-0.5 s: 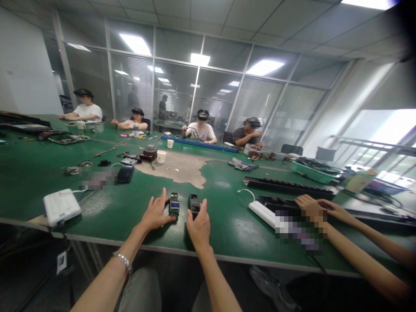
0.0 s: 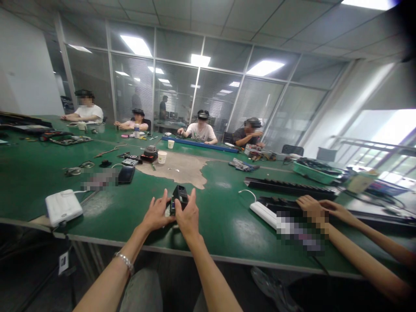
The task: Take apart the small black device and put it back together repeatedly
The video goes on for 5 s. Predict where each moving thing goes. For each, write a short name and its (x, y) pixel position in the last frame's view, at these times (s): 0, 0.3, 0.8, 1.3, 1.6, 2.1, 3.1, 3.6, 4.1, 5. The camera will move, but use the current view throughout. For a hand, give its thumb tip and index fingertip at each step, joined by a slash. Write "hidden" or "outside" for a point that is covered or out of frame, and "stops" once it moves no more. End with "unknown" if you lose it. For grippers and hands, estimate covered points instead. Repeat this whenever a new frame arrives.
black plastic device cover: (181, 197) (176, 197) (175, 203) (175, 202) (178, 195) (198, 205) (198, 204) (181, 196) (176, 200) (175, 201)
right hand: (180, 200)/(196, 188) (174, 200)/(190, 187) (172, 208)/(188, 195) (173, 207)/(188, 194) (176, 199)/(194, 188) (197, 208)/(213, 198) (196, 208)/(210, 198) (179, 197)/(194, 187) (174, 203)/(189, 191) (173, 204)/(188, 192)

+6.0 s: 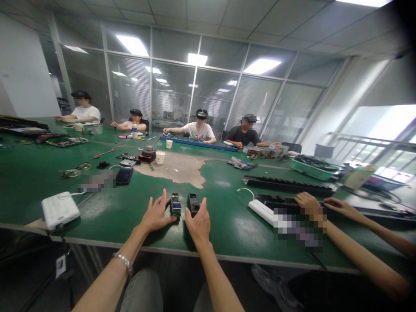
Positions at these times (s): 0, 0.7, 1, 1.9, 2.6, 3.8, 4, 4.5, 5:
black plastic device cover: (193, 205) (193, 200) (186, 193) (175, 198) (174, 201) (193, 201) (194, 204) (194, 205) (183, 194)
right hand: (190, 208)/(207, 198) (190, 205)/(206, 195) (183, 199)/(200, 187) (173, 204)/(189, 190) (172, 204)/(188, 191) (192, 204)/(208, 194) (193, 209)/(208, 198) (191, 211)/(208, 199) (181, 198)/(197, 187)

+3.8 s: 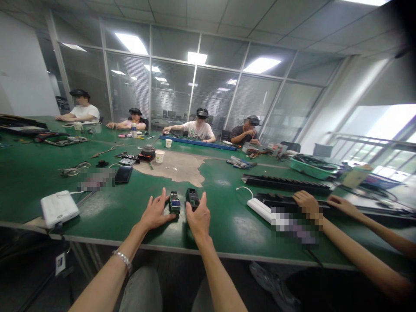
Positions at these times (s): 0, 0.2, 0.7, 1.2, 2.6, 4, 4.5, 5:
black plastic device cover: (192, 199) (193, 203) (193, 203) (182, 193) (174, 200) (188, 193) (193, 203) (193, 199)
right hand: (191, 203)/(207, 193) (192, 207)/(208, 197) (190, 209)/(207, 198) (181, 196)/(196, 185) (171, 206)/(187, 192) (187, 196)/(203, 186) (192, 208)/(208, 198) (191, 203)/(207, 193)

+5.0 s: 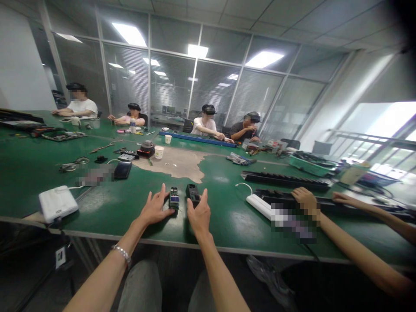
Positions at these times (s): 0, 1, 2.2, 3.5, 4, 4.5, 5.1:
black plastic device cover: (192, 195) (172, 195) (172, 196) (194, 201) (182, 187) (176, 190) (173, 195)
left hand: (174, 209)/(164, 184) (168, 210)/(162, 184) (168, 208)/(163, 184) (175, 212)/(172, 190) (175, 212)/(170, 190) (174, 211)/(165, 185) (169, 212)/(163, 184)
right hand: (191, 199)/(207, 189) (170, 198)/(186, 185) (169, 200)/(187, 186) (193, 206)/(208, 194) (181, 190)/(197, 179) (175, 193)/(191, 181) (170, 199)/(187, 185)

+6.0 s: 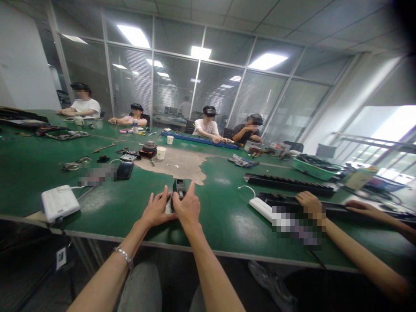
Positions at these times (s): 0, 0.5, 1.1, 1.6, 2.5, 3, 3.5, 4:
black plastic device cover: (179, 190) (196, 201) (197, 203) (185, 192) (176, 196) (177, 198) (194, 197) (195, 202)
right hand: (180, 193)/(197, 183) (197, 204)/(213, 195) (195, 210)/(211, 198) (186, 196)/(201, 184) (173, 204)/(190, 188) (175, 203)/(191, 189) (193, 201)/(210, 191) (193, 207)/(210, 196)

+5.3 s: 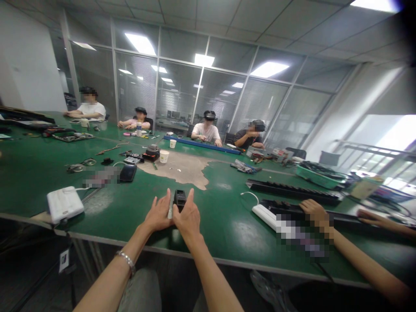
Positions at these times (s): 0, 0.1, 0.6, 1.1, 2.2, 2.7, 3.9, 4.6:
black plastic device cover: (180, 199) (178, 202) (179, 202) (191, 193) (199, 207) (182, 197) (179, 201) (186, 194)
left hand: (174, 217)/(169, 190) (173, 216)/(169, 190) (173, 217)/(171, 190) (180, 219)/(173, 194) (181, 218)/(176, 199) (179, 220)/(177, 200) (173, 218)/(172, 191) (180, 218)/(173, 191)
right hand: (178, 206)/(194, 190) (177, 209)/(193, 193) (177, 207)/(193, 194) (190, 199)/(207, 188) (198, 210)/(213, 200) (181, 199)/(197, 188) (178, 205)/(193, 193) (188, 198)/(205, 187)

